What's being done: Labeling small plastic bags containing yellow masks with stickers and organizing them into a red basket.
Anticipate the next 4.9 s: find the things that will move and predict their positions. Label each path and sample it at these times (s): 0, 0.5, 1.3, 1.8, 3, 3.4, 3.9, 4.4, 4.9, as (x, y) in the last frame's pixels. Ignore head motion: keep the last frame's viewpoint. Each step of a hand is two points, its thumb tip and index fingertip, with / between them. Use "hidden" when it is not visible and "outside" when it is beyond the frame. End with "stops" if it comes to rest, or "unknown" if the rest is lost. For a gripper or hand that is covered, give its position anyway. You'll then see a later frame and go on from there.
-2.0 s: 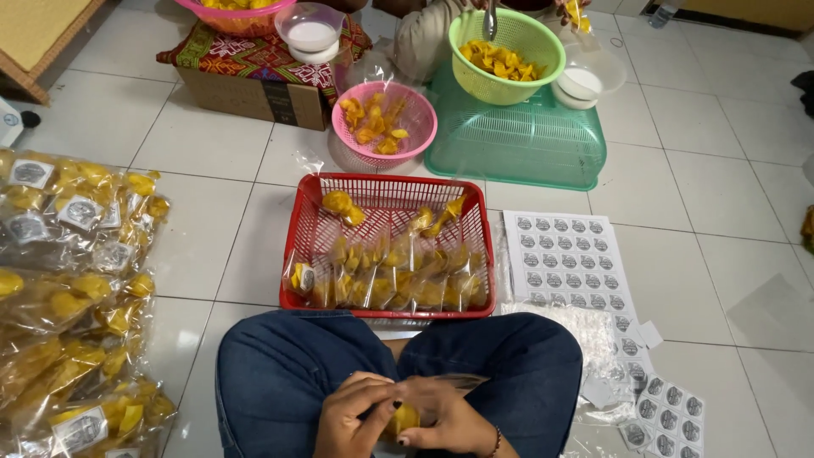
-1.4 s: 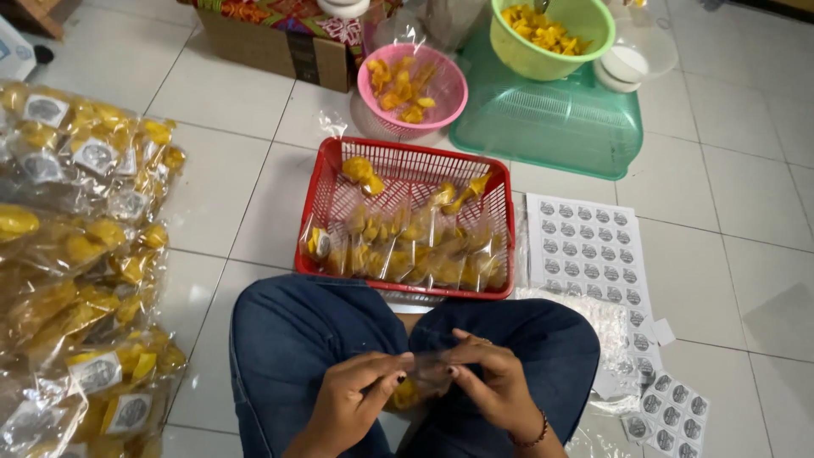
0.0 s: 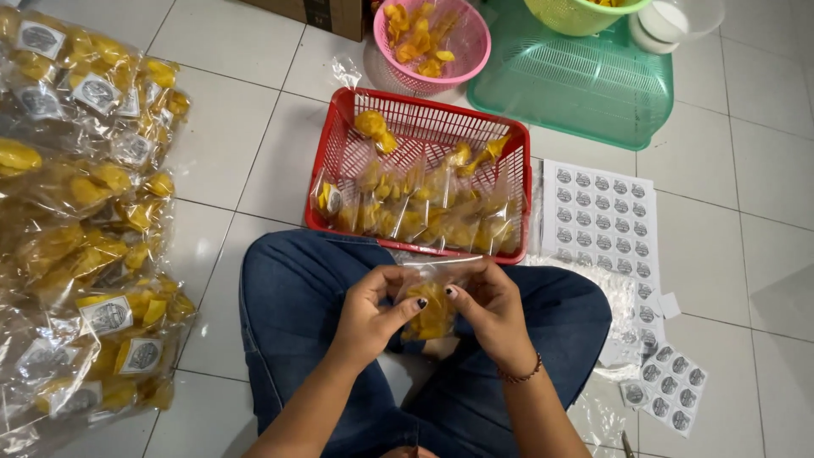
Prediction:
small clear bag of yellow pieces: (430, 303) (426, 276) (342, 167) (365, 176) (370, 184) (369, 183) (360, 180) (359, 176) (352, 168)
left hand: (425, 301)/(418, 277) (413, 309)/(409, 273) (338, 139)/(332, 135) (371, 154)/(359, 164) (378, 162)/(366, 168) (377, 158)/(370, 170) (368, 175)/(346, 176) (369, 184)/(349, 189) (347, 222)/(339, 203)
right hand: (442, 288)/(446, 277) (431, 295)/(434, 294) (572, 290)/(578, 281) (573, 280)/(574, 275) (572, 279)/(572, 274) (571, 281)/(572, 274) (574, 288)/(576, 284) (578, 294)/(581, 288) (595, 273)/(592, 267)

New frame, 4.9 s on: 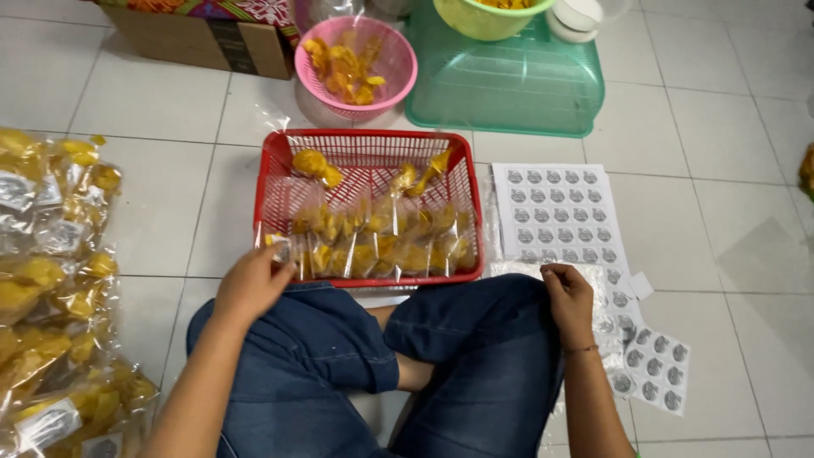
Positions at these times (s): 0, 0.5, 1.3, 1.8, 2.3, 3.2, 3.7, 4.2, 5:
small clear bag of yellow pieces: (434, 168) (434, 168) (435, 146) (428, 132) (373, 315) (408, 401) (290, 360) (269, 359) (297, 333)
left hand: (289, 269)/(280, 249) (285, 342)/(275, 318) (286, 332)/(276, 309) (316, 316)/(287, 283) (372, 326)/(337, 284) (387, 419)/(370, 382) (335, 401)/(291, 364) (351, 382)/(306, 323) (351, 367)/(314, 301)
right hand: (547, 275)/(544, 269) (480, 168)/(482, 158) (463, 113)/(462, 115) (464, 113)/(463, 112) (422, 307)/(418, 306) (470, 406)/(472, 409) (718, 319)/(704, 344) (579, 324)/(587, 322) (569, 337)/(569, 334)

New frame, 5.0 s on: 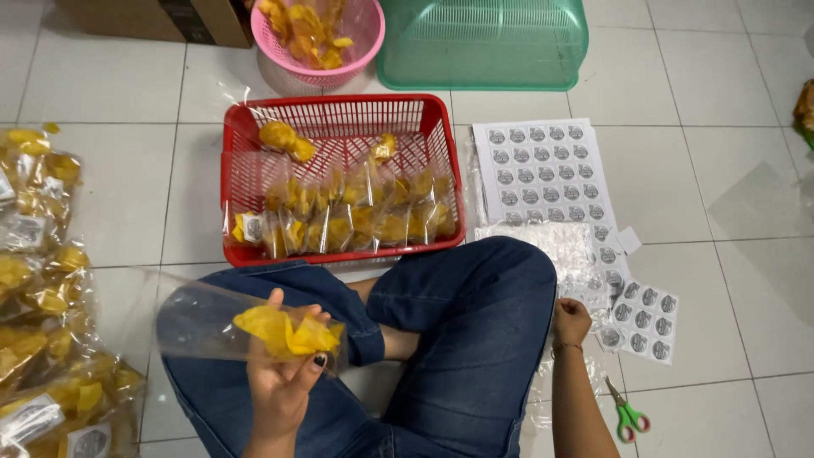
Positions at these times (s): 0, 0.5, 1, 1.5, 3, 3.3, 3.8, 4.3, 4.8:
small clear bag of yellow pieces: (270, 328) (265, 328) (258, 335) (316, 349) (287, 364) (290, 361) (289, 343) (302, 335) (310, 331)
white square logo label: hidden (580, 289) (559, 237) (468, 249) (307, 353) (306, 353) (352, 320) (347, 326) (358, 317)
left hand: (318, 360)/(277, 297) (319, 370)/(278, 314) (302, 377)/(275, 336) (320, 400)/(304, 340) (292, 412)/(297, 331) (288, 408)/(296, 325) (178, 407)/(224, 316) (257, 374)/(252, 326) (271, 370)/(262, 323)
right hand: (558, 305)/(558, 303) (590, 292)/(599, 294) (562, 248)/(575, 241) (485, 258)/(490, 237) (355, 419)/(330, 367) (355, 374)/(313, 379) (403, 297)/(362, 279) (377, 333)/(360, 320) (393, 313)/(374, 304)

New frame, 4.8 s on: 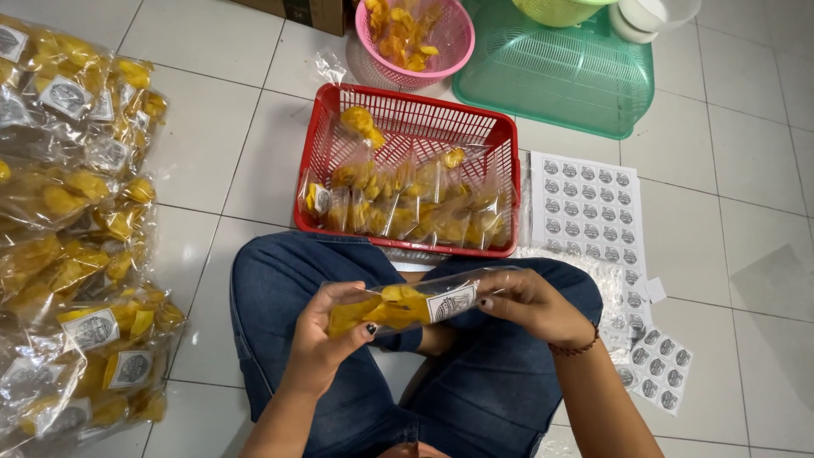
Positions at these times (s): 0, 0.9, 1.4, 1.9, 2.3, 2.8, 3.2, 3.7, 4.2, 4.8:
small clear bag of yellow pieces: (407, 304) (404, 301) (408, 305) (411, 304) (411, 308) (417, 303) (420, 309) (422, 311) (425, 316) (434, 319)
white square logo label: (452, 302) (432, 304) (437, 303) (437, 305) (441, 310) (448, 304) (446, 310) (447, 311) (445, 318) (451, 322)
left hand: (369, 332)/(362, 287) (371, 322)/(353, 284) (368, 328)/(362, 282) (377, 328)/(371, 291) (369, 323)/(368, 288) (385, 336)/(375, 285) (394, 340)/(384, 291) (397, 340)/(386, 293) (396, 340)/(388, 295) (414, 345)/(400, 301)
right hand: (486, 305)/(471, 293) (464, 302)/(461, 295) (468, 301)/(463, 293) (465, 303)/(456, 298) (462, 320)/(463, 306) (475, 306)/(464, 296) (469, 312)/(464, 307) (466, 319)/(466, 311) (463, 335)/(466, 322) (470, 336)/(472, 320)

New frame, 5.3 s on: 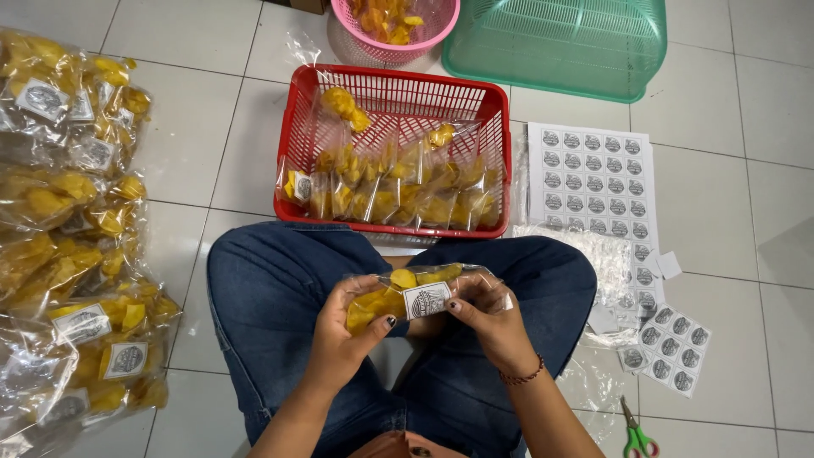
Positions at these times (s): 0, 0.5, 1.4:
white square logo label: (427, 299) (420, 298) (395, 305)
left hand: (389, 323)/(375, 279) (387, 325)/(378, 281) (361, 314)/(362, 280)

